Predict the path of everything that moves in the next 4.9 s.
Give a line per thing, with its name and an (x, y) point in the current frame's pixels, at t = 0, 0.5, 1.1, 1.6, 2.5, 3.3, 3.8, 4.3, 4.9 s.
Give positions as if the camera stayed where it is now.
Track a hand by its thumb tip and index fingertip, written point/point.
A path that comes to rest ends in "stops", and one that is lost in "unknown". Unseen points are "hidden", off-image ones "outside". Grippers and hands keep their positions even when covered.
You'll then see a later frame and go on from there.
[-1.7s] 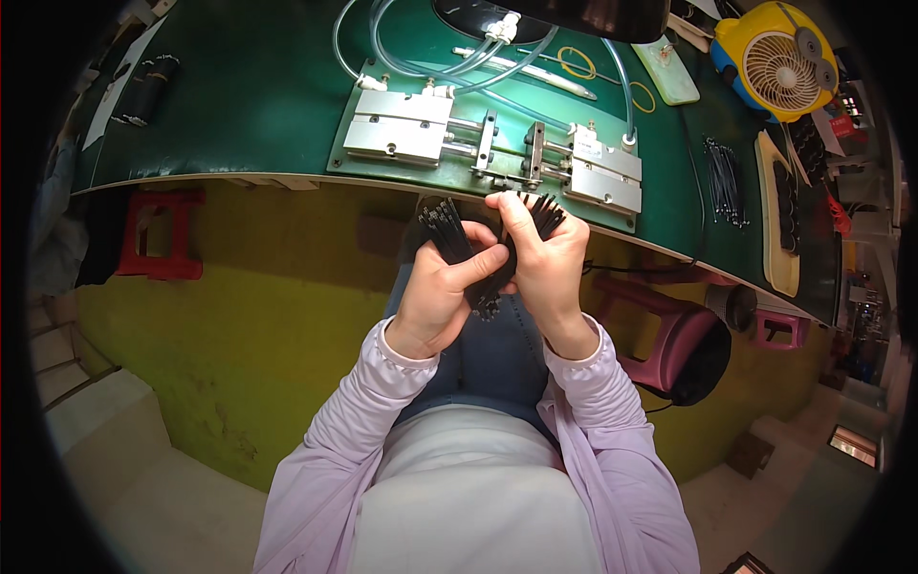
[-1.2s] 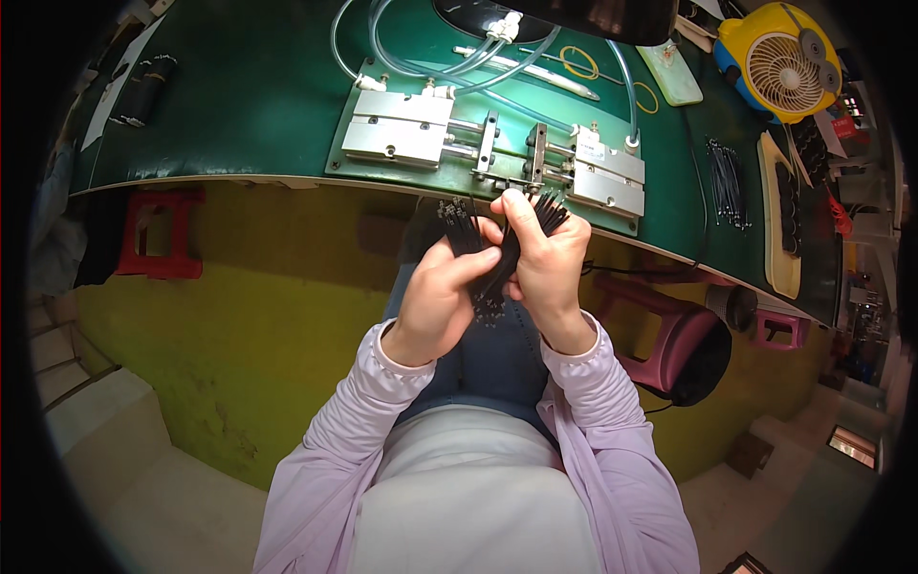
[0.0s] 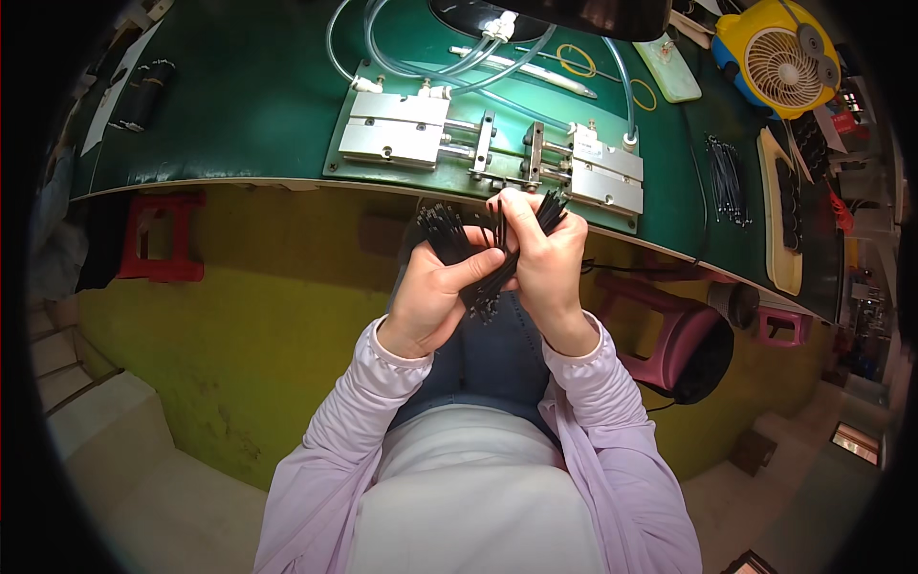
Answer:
left hand: (496, 257)/(500, 242) (493, 252)/(495, 240) (494, 249)/(494, 237) (491, 250)/(489, 240) (493, 252)/(490, 242) (501, 238)/(497, 244) (501, 239)/(500, 237) (484, 250)/(489, 234) (488, 248)/(492, 236)
right hand: (510, 193)/(494, 207) (509, 195)/(492, 210) (509, 195)/(496, 209) (508, 193)/(492, 205) (508, 193)/(494, 208) (507, 197)/(490, 207) (508, 189)/(491, 207) (497, 206)/(483, 219) (505, 197)/(493, 202)

